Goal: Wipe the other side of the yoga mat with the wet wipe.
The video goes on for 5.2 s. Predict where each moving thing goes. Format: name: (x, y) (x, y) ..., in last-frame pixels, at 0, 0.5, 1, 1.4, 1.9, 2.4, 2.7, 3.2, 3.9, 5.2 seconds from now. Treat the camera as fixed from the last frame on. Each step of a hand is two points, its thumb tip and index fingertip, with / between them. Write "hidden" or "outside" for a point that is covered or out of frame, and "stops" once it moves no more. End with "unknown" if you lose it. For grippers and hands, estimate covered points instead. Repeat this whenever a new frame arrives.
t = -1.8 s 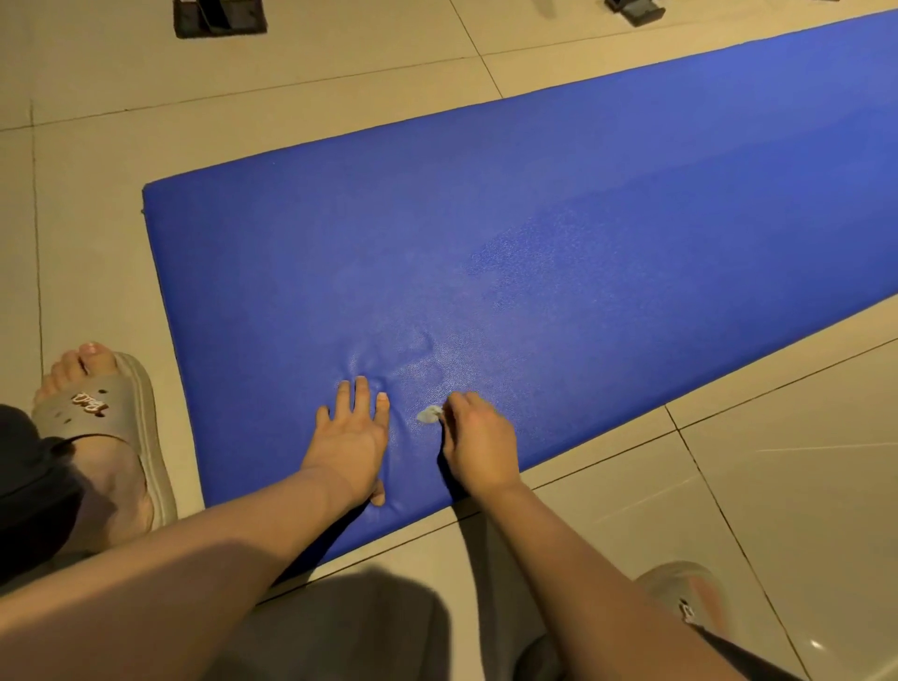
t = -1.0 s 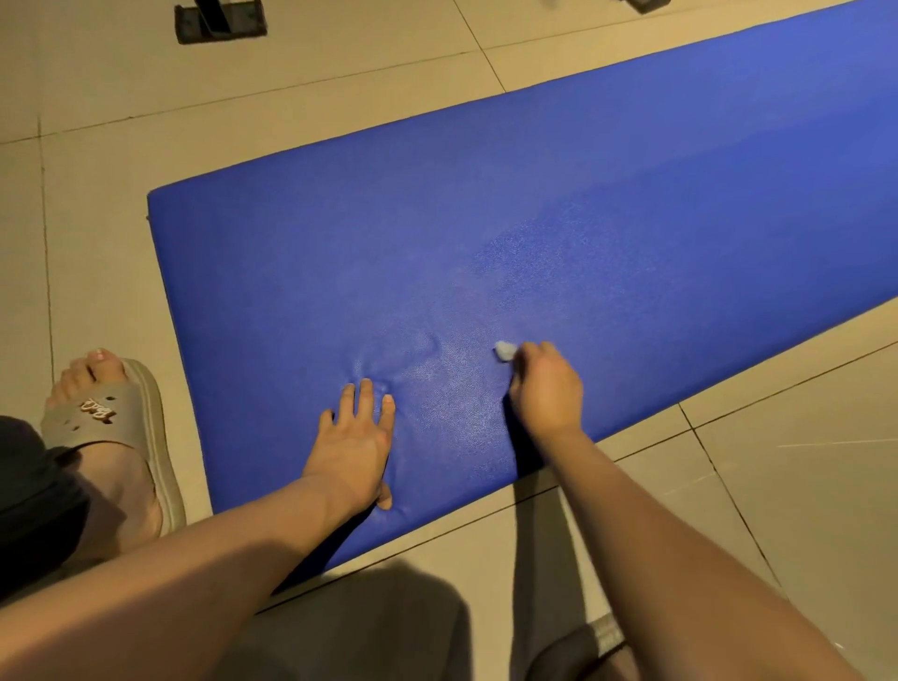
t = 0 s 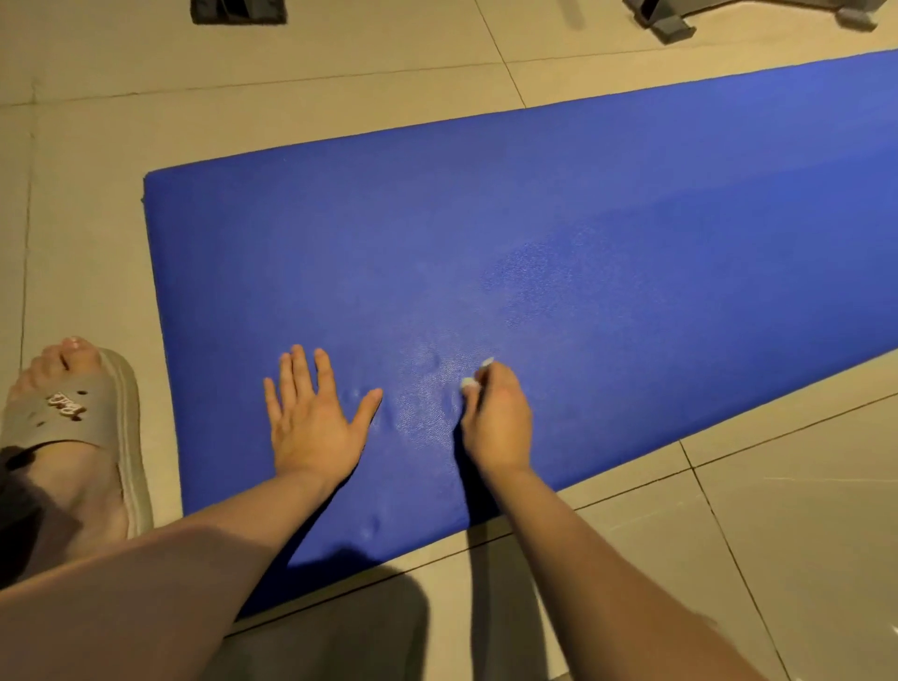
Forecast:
crumpled white wet wipe: (470, 381) (508, 357) (529, 334) (438, 378) (446, 351) (486, 329) (481, 317) (430, 331) (514, 285) (492, 263)
left hand: (376, 388)/(316, 349) (374, 390)/(315, 354) (377, 391)/(318, 360) (368, 413)/(323, 359) (366, 384)/(369, 270) (358, 390)/(374, 278) stops
right hand: (472, 381)/(475, 389) (511, 356)/(516, 371) (532, 338)/(542, 343) (449, 385)/(451, 387) (456, 366)/(451, 364) (492, 340)/(490, 350) (486, 337)/(486, 333) (432, 354)/(440, 353) (519, 292)/(524, 299) (498, 276)/(499, 276)

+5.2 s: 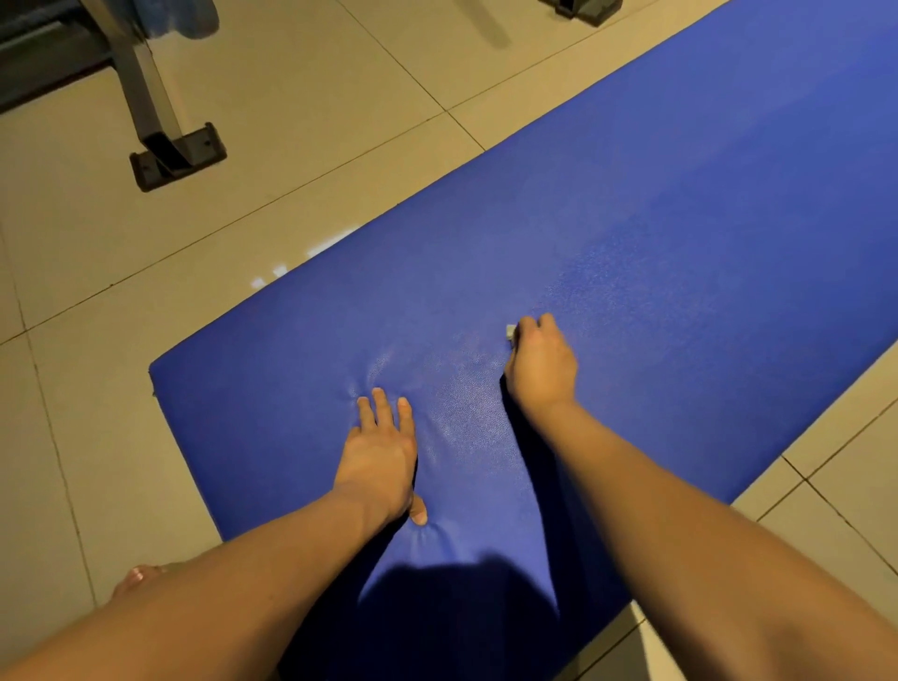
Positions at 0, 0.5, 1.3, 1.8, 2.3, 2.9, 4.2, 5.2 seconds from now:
crumpled white wet wipe: (512, 333) (488, 369) (440, 406) (464, 428) (448, 421) (453, 452) (429, 483) (449, 541)
left hand: (429, 517)/(400, 393) (428, 517)/(399, 393) (429, 404)/(403, 406) (462, 424)/(450, 434) (437, 421)/(442, 434) (439, 461)/(447, 465) (404, 496)/(420, 494) (414, 567)/(438, 569)
right hand: (523, 344)/(523, 342) (499, 386)/(503, 380) (538, 585)/(596, 464) (539, 580)/(595, 462) (540, 576)/(594, 462) (537, 578)/(591, 461) (534, 584)/(591, 463) (560, 604)/(574, 498)

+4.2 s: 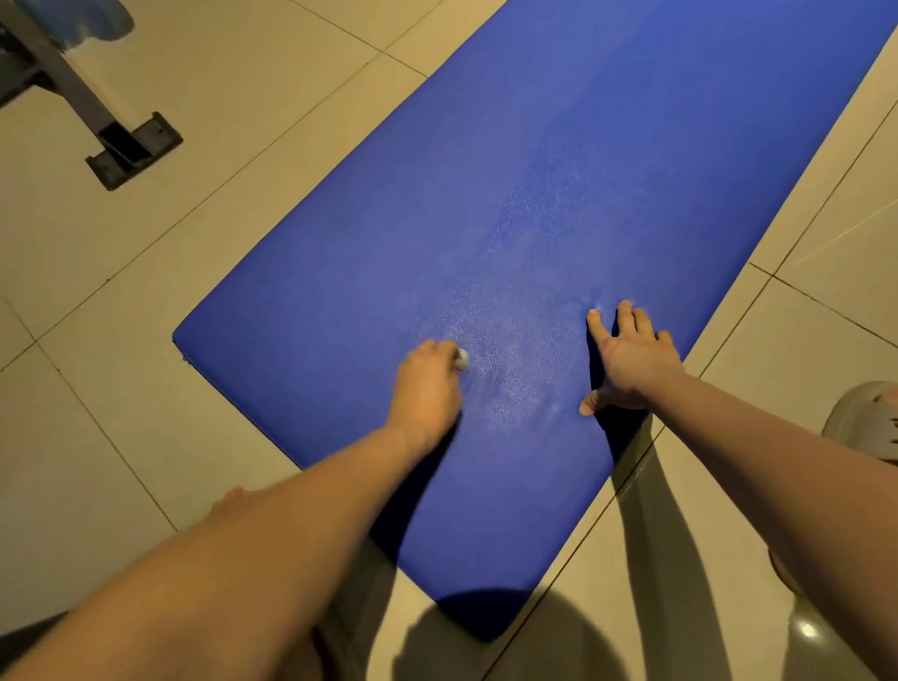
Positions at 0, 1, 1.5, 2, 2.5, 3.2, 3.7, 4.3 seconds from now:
crumpled white wet wipe: (460, 359) (492, 399) (532, 438) (407, 379) (407, 386) (420, 389) (534, 459) (592, 475)
left hand: (441, 376)/(456, 371) (467, 430)/(489, 424) (513, 460)/(528, 458) (395, 392)/(409, 392) (395, 410)/(411, 402) (403, 400)/(415, 399) (525, 494)/(532, 491) (580, 509)/(590, 508)
right hand: (573, 413)/(595, 303) (599, 423)/(588, 338) (603, 416)/(589, 339) (601, 416)/(588, 339) (580, 421)/(586, 340) (578, 426)/(585, 340) (579, 424)/(587, 339) (618, 412)/(592, 342)

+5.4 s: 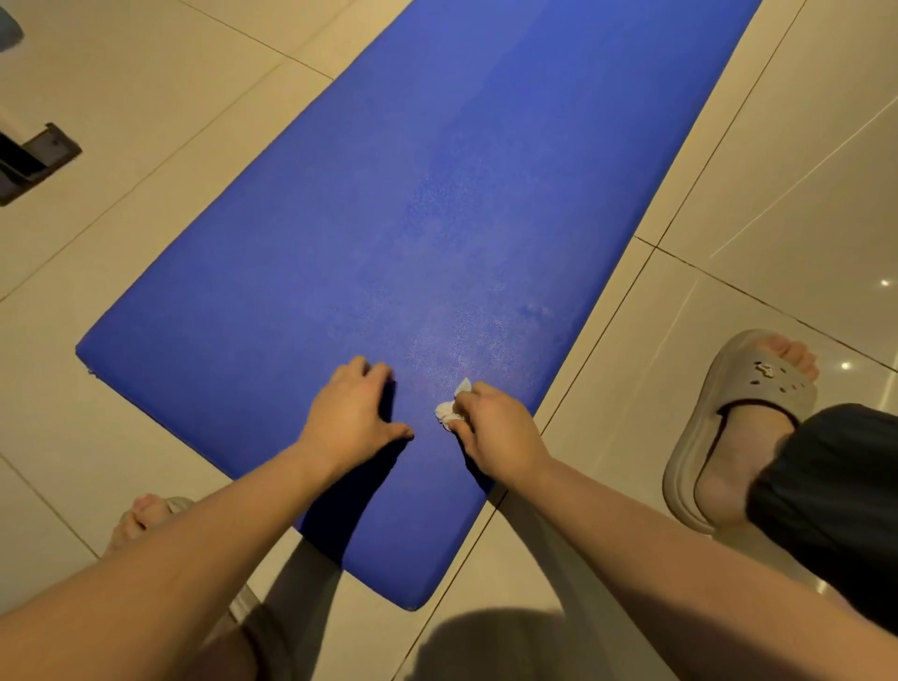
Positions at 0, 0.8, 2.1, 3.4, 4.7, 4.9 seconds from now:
crumpled white wet wipe: (452, 407) (511, 358) (519, 404) (447, 502) (480, 473) (434, 555)
left hand: (412, 432)/(387, 380) (382, 483)/(343, 365) (384, 484)/(343, 365) (382, 483)/(340, 365) (384, 475)/(335, 382) (374, 476)/(330, 414)
right hand: (452, 414)/(459, 413) (518, 367)/(521, 354) (525, 410)/(529, 419) (445, 504)/(452, 509) (480, 467)/(485, 473) (439, 551)/(444, 562)

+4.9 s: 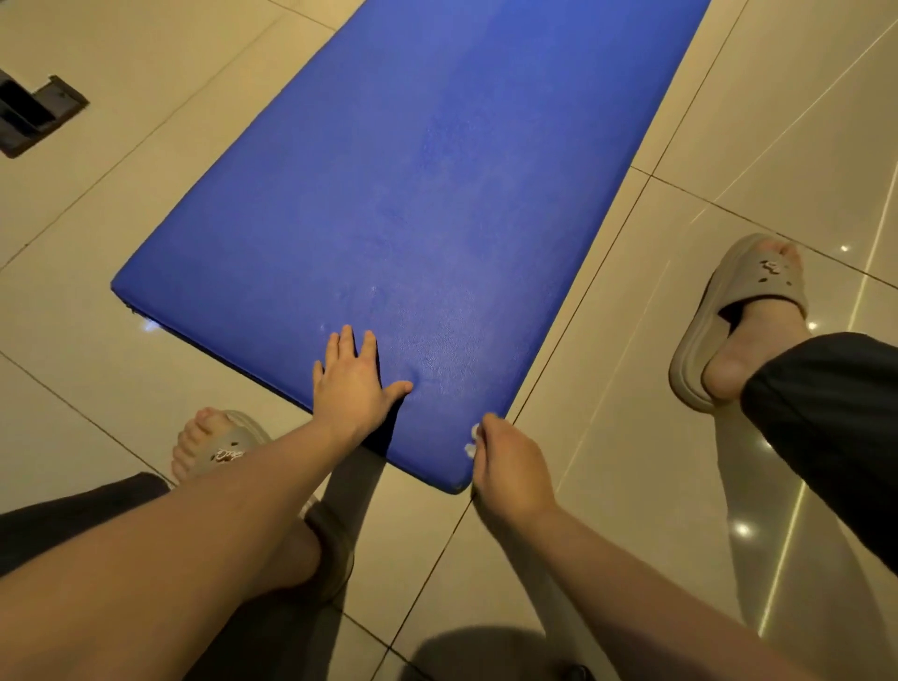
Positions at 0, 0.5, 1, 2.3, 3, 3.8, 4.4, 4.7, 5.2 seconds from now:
crumpled white wet wipe: (473, 441) (497, 394) (448, 459) (478, 357) (426, 411) (408, 384) (397, 400) (431, 345) (438, 309)
left hand: (412, 379)/(365, 329) (393, 426)/(356, 350) (369, 435)/(354, 364) (371, 421)/(357, 345) (372, 419)/(356, 345) (367, 424)/(358, 351) (329, 392)/(295, 294) stops
right hand: (477, 438)/(483, 446) (499, 392)/(505, 391) (448, 469)/(452, 455) (485, 351)/(490, 359) (432, 407)/(439, 407) (418, 391)/(421, 381) (412, 409)/(407, 401) (441, 350)/(444, 355) (448, 316)/(451, 312)

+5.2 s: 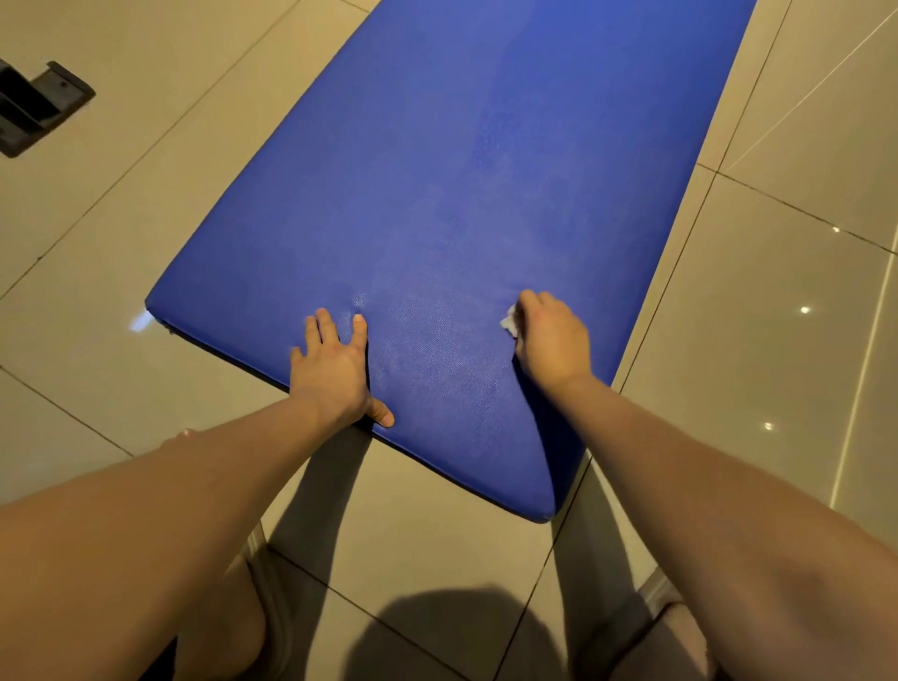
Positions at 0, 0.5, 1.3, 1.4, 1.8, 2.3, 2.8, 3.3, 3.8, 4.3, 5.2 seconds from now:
crumpled white wet wipe: (511, 322) (442, 437) (469, 341) (485, 321) (407, 421) (397, 421) (404, 377) (462, 315) (372, 390) (389, 376) (464, 309)
left hand: (402, 419)/(357, 310) (402, 417)/(358, 311) (401, 416)/(357, 311) (402, 416)/(358, 311) (403, 417)/(357, 310) (400, 415)/(356, 311) (395, 418)/(357, 311) (332, 389)/(292, 289) stops
right hand: (521, 329)/(525, 325) (448, 430)/(455, 430) (488, 353)/(480, 349) (497, 323)/(505, 326) (438, 436)/(435, 427) (418, 439)/(422, 433) (415, 382)/(424, 390) (470, 312)/(477, 319) (398, 406)/(393, 392) (405, 411)/(391, 386) (471, 307)/(481, 317)

